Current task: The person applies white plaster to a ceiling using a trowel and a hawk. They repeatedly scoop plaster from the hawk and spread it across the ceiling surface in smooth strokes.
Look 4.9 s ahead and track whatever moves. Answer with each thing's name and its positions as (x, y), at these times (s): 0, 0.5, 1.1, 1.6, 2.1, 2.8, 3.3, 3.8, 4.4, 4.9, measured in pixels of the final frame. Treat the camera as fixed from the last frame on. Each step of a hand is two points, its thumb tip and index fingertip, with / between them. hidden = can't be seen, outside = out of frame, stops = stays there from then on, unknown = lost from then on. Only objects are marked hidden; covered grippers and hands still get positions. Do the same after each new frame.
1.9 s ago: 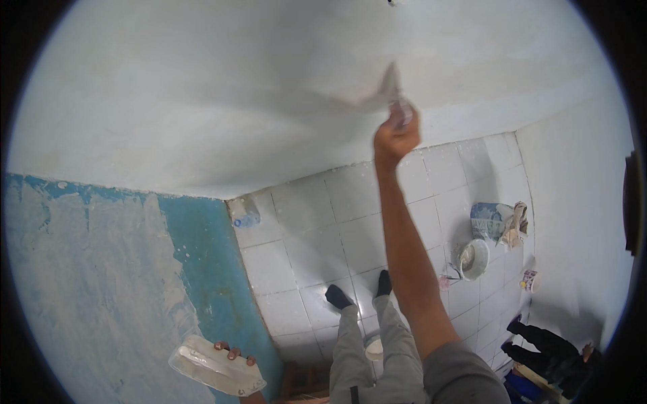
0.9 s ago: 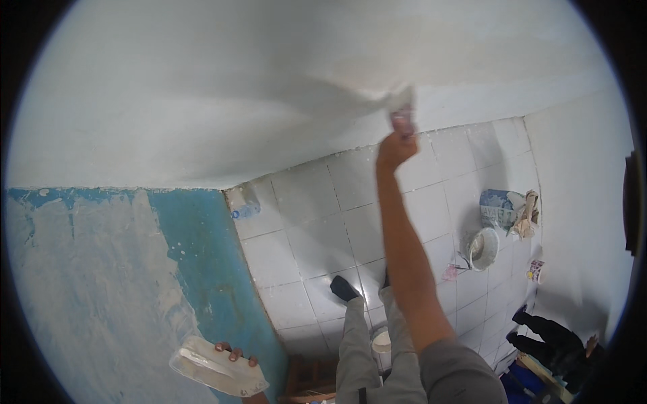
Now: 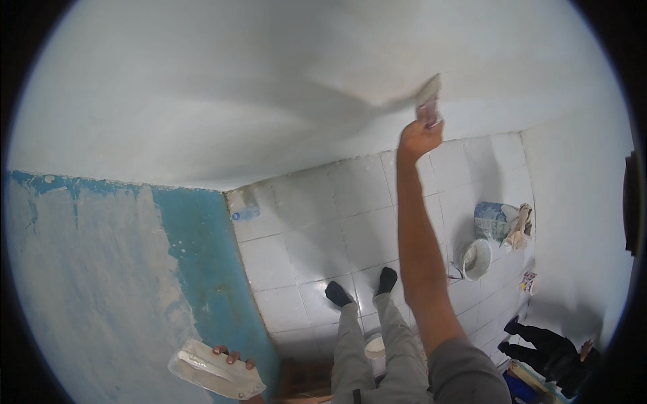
pink plastic putty scraper: (430, 99) (397, 95) (337, 109) (368, 132) (331, 114) (321, 124) (315, 366) outside hidden hidden
clear rectangular plaster tub: (216, 370) (214, 373) (217, 376) (220, 379) (218, 383) (226, 384) (251, 379) outside outside outside
left hand: (204, 375)/(207, 350) (201, 377)/(202, 353) (206, 383)/(204, 355) (204, 383)/(210, 356) (197, 376)/(216, 361) (203, 383)/(220, 361) (222, 379)/(236, 350) outside/(176, 389) outside outside
right hand: (423, 109)/(426, 108) (386, 109)/(395, 101) (330, 124)/(338, 116) (365, 136)/(368, 135) (329, 114)/(329, 111) (315, 125)/(321, 113) (319, 365)/(312, 345) outside unknown

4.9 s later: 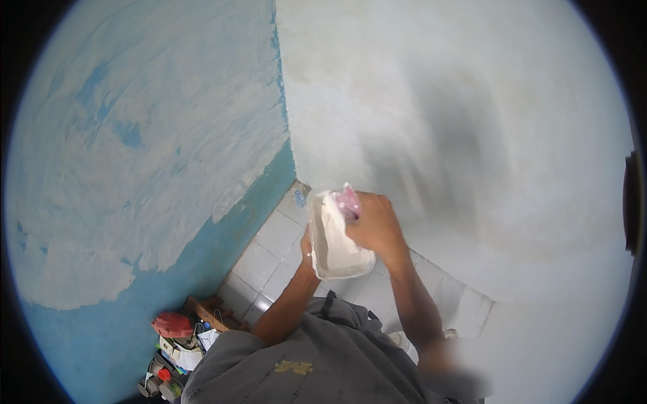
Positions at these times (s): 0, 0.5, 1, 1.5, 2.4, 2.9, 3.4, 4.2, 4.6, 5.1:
pink plastic putty scraper: (347, 209) (354, 212) (359, 228) (335, 220) (336, 216) (352, 208) (341, 213) (357, 209) (334, 205) (333, 209)
clear rectangular plaster tub: (341, 234) (338, 232) (338, 234) (334, 224) (329, 217) (328, 215) (324, 214) (327, 214) (324, 212) (322, 211)
left hand: (311, 217)/(337, 202) (305, 217)/(334, 201) (309, 223)/(340, 209) (313, 216)/(336, 200) (303, 208)/(333, 197) (299, 205)/(330, 192) (297, 206)/(328, 192) (301, 203)/(333, 192) (298, 203)/(327, 189) (298, 203)/(328, 189)
right hand: (351, 215)/(350, 209) (360, 214)/(360, 208) (363, 226)/(364, 220) (342, 216)/(344, 208) (340, 210)/(344, 203) (354, 205)/(359, 201) (343, 207)/(348, 204) (356, 205)/(363, 202) (337, 200)/(342, 194) (338, 205)/(343, 196)

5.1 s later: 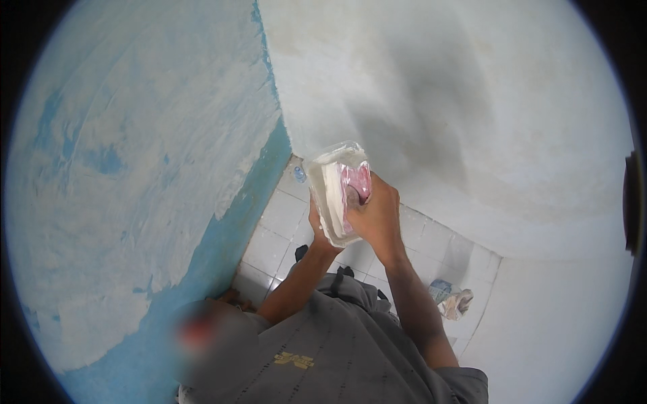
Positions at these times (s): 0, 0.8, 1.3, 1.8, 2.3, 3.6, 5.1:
pink plastic putty scraper: (351, 194) (353, 195) (358, 187) (360, 205) (356, 190) (325, 193) (331, 194)
clear rectangular plaster tub: (338, 195) (346, 202) (342, 201) (340, 202) (330, 201) (326, 200) (323, 197)
left hand: (310, 190)/(340, 170) (317, 195)/(342, 177) (312, 192)/(341, 175) (304, 195)/(335, 178) (299, 199)/(323, 180) (293, 192)/(320, 171) (295, 191)/(321, 170)
right hand: (357, 188)/(360, 179) (356, 194)/(358, 182) (366, 186)/(369, 178) (361, 201)/(367, 193) (354, 187)/(359, 179) (328, 197)/(333, 186) (333, 193)/(338, 182)

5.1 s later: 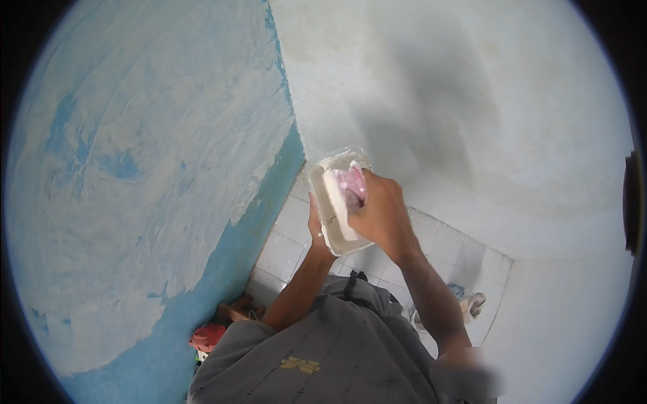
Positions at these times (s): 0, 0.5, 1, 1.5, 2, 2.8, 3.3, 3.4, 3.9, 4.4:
pink plastic putty scraper: (350, 198) (351, 196) (344, 195) (340, 193) (361, 179) (359, 185) stops
right hand: (352, 196)/(356, 186) (353, 197)/(356, 183) (349, 191)/(352, 181) (344, 197)/(347, 186) (369, 186)/(369, 173) (365, 184)/(368, 176) stops

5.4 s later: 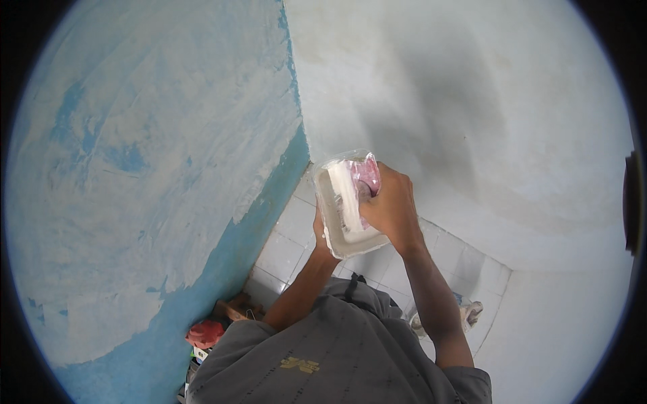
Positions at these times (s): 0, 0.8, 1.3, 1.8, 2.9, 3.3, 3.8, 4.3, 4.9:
pink plastic putty scraper: (361, 189) (373, 187) (369, 187) (363, 194) (368, 175) (360, 178) (371, 183) (358, 185) (358, 183)
clear rectangular plaster tub: (351, 206) (350, 202) (353, 204) (352, 201) (347, 195) (348, 198) (349, 196) (345, 195) (342, 195)
left hand: (318, 198)/(345, 181) (317, 197)/(345, 181) (321, 199)/(352, 181) (321, 199)/(349, 182) (313, 189)/(344, 170) (314, 192)/(342, 177) (313, 188)/(344, 170) (316, 191)/(339, 172) (308, 191)/(334, 171)
right hand: (364, 189)/(365, 175) (376, 185)/(380, 180) (373, 200)/(375, 186) (368, 189)/(370, 181) (372, 180)/(372, 169) (368, 183)/(367, 177) (370, 184)/(371, 176) (360, 183)/(362, 174) (358, 182)/(360, 172)

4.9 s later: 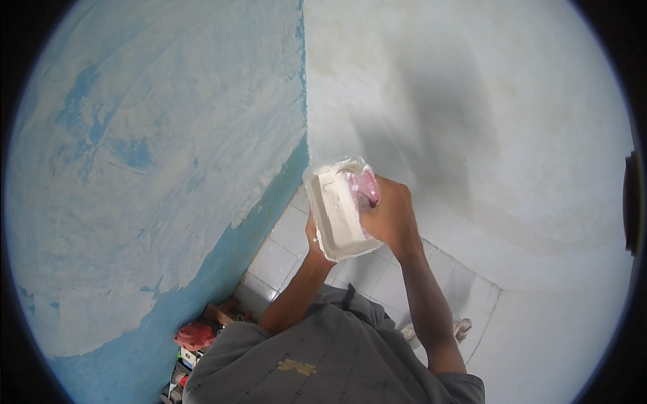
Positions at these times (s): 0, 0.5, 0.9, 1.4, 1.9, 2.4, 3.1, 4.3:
pink plastic putty scraper: (362, 198) (353, 200) (346, 197) (339, 188) (327, 185) (326, 187) (328, 190) (333, 185)
clear rectangular plaster tub: (344, 209) (337, 207) (332, 204) (323, 200) (314, 200) (318, 199) stops
left hand: (311, 202)/(338, 184) (314, 204)/(335, 184) (305, 201)/(330, 180) (291, 194)/(319, 176) (281, 196)/(306, 178) (284, 198)/(312, 177) (290, 199)/(316, 177) (291, 199)/(314, 175)
right hand: (362, 198)/(364, 188) (360, 200)/(360, 188) (354, 197)/(353, 184) (338, 190)/(341, 180) (325, 186)/(326, 176) (329, 186)/(329, 176) (336, 186)/(334, 178) (336, 186)/(334, 180)

